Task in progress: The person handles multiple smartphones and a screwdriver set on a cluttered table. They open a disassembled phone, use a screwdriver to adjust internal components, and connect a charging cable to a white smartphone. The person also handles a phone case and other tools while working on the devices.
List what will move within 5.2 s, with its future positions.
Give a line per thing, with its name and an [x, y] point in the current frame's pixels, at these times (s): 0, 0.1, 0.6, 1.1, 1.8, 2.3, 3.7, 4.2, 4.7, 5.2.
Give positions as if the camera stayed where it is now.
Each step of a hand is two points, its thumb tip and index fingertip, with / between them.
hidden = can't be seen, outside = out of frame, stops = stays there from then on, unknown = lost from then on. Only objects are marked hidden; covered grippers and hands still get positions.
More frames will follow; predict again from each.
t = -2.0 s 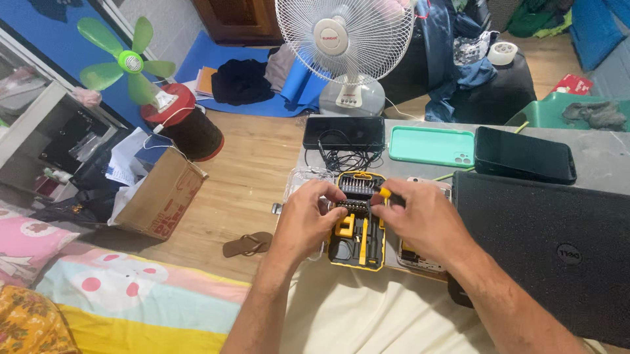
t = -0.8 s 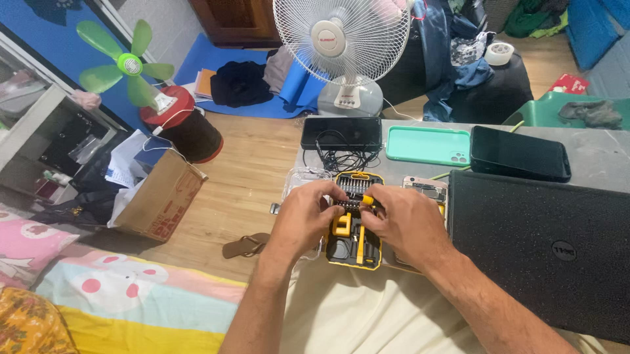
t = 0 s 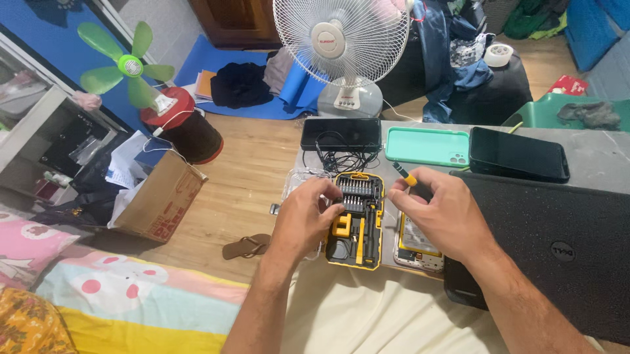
black and yellow screwdriver: [420, 189] [420, 191] [438, 196] [466, 212] [478, 223] [482, 221] [486, 220] [510, 206] [499, 203] [494, 188]
small metal screwdriver bit: hidden hidden [400, 210] [425, 201] [421, 203] [425, 204] [420, 202] [441, 215] [448, 219] [447, 203]
left hand: [341, 208]/[336, 195] [339, 209]/[336, 189] [399, 215]/[397, 210] [410, 199]/[413, 190] [414, 205]/[416, 199] [417, 206]/[419, 200] [413, 205]/[418, 193] [405, 228]/[399, 202] [435, 283]/[410, 218] [422, 270]/[405, 206]
right hand: [391, 191]/[398, 191] [391, 195]/[399, 195] [412, 204]/[412, 210] [469, 224]/[462, 208] [469, 233]/[462, 208] [479, 233]/[474, 208] [481, 231]/[482, 205] [522, 203]/[517, 190] [489, 207]/[500, 197] [481, 189]/[492, 181]

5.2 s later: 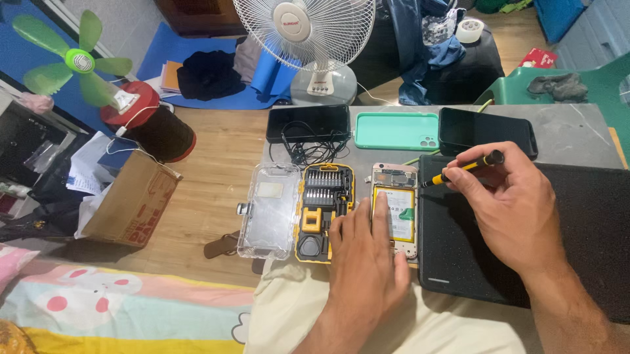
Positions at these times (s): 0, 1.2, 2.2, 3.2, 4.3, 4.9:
black and yellow screwdriver: [464, 169] [438, 150] [410, 132] [403, 135] [397, 132] [398, 133]
small metal screwdriver bit: [418, 188] [406, 169] [386, 157] stops
left hand: [398, 258]/[377, 194] [377, 210]/[358, 162] [374, 216]/[362, 166] [373, 205]/[372, 197] [378, 165]/[380, 138] [376, 166]/[380, 144]
right hand: [451, 171]/[461, 161] [427, 157]/[434, 143] [409, 131]/[411, 113] [407, 140]/[392, 119] [398, 135]/[394, 105] [398, 132]/[399, 108]

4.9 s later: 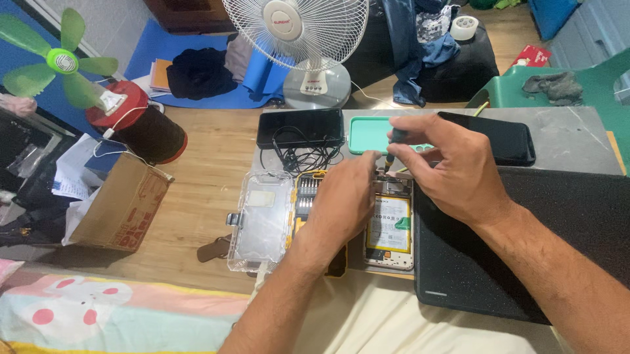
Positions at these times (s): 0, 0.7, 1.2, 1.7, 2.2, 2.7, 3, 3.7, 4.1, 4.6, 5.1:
black and yellow screwdriver: [394, 148] [408, 148] [430, 159] [435, 210] [430, 214] [438, 211] [435, 194] [447, 164] [407, 161] [386, 167] [334, 234]
small metal screwdriver bit: [385, 175] [382, 169] [394, 179] [402, 234] [393, 231] [398, 231] [379, 214] [315, 177] [317, 177] [322, 177] [315, 193]
left hand: [371, 180]/[375, 158] [363, 187]/[370, 161] [376, 185]/[376, 167] [399, 286]/[361, 214] [382, 279]/[357, 218] [376, 276]/[352, 230] [370, 242]/[356, 208] [305, 170]/[308, 173] [309, 175]/[311, 174] [316, 177]/[315, 172] [310, 193]/[309, 187]
right hand: [393, 148]/[394, 122] [409, 146]/[427, 130] [438, 150]/[449, 134] [443, 213]/[446, 187] [444, 217]/[445, 193] [460, 211]/[458, 183] [462, 192]/[467, 163] [477, 160]/[479, 145] [436, 150]/[434, 137] [401, 176]/[400, 180] [341, 258]/[334, 252]

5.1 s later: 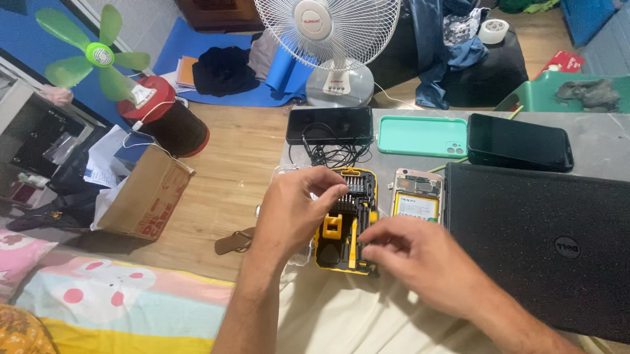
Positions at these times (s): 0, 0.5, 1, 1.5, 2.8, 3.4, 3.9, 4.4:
black and yellow screwdriver: [363, 232] [364, 241] stops
left hand: [343, 189]/[341, 183] [339, 198]/[339, 191] [355, 191]/[352, 186] [348, 204]/[346, 196] [344, 206]/[343, 191] [346, 208]/[338, 191] [340, 209]/[333, 186] [338, 208]/[340, 190]
right hand: [370, 256]/[362, 250] [352, 254]/[359, 238] [360, 195]/[365, 184] [367, 191]/[365, 183] [361, 189]/[363, 190] [366, 195]/[366, 197] [367, 190]/[364, 195] [364, 190]/[361, 194]

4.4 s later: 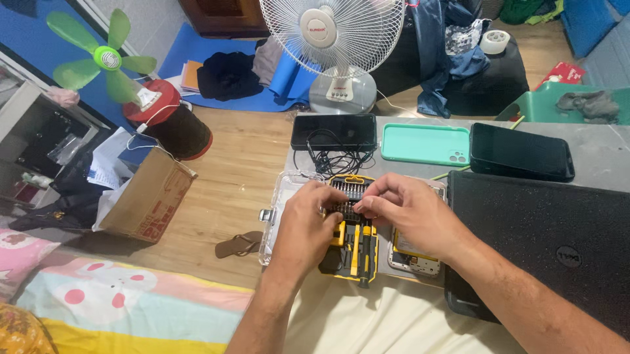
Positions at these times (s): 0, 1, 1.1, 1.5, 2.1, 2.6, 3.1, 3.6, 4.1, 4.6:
left hand: [340, 214]/[343, 196] [343, 216]/[341, 204] [343, 217]/[342, 204] [342, 217]/[341, 204] [342, 217]/[340, 204] [343, 210]/[344, 199] [319, 173]/[317, 160] [370, 186]/[371, 173] [430, 172]/[423, 168] [435, 174]/[432, 166]
right hand: [367, 197]/[364, 201] [362, 215]/[367, 205] [362, 216]/[367, 206] [363, 220]/[363, 215] [368, 221]/[363, 215] [410, 219]/[409, 207] [485, 144]/[492, 140] [492, 140]/[501, 134] [473, 157]/[462, 141] [475, 158]/[463, 140]

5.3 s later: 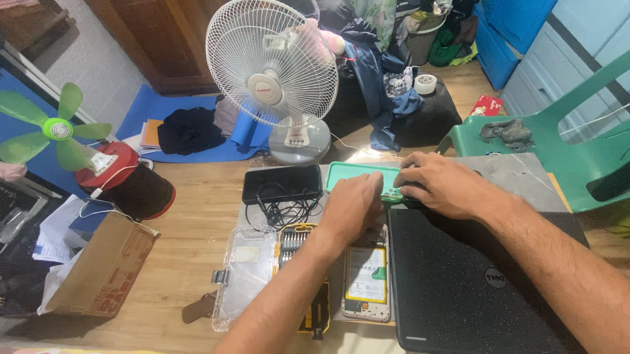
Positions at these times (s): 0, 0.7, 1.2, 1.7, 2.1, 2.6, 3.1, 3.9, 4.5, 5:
mint green phone case: [364, 180] [360, 176] [366, 188] [360, 193] stops
light green charging cable: [390, 199] [384, 197] [380, 182] [371, 172] [362, 169] [359, 164] [330, 154] [330, 164] stops
left hand: [379, 203]/[375, 188] [375, 205]/[371, 198] [372, 201]/[371, 178] [366, 197]/[357, 186] [358, 178]/[348, 173] [348, 164]/[343, 161] [310, 193]/[305, 148] [304, 202]/[303, 164] [295, 202]/[306, 163] [305, 194]/[312, 160]
right hand: [404, 192]/[397, 184] [392, 202]/[387, 191] [389, 187]/[393, 180] [386, 173]/[385, 167] [383, 170]/[383, 163] [357, 171]/[358, 162] [340, 160]/[332, 150] [334, 166]/[335, 163] stops

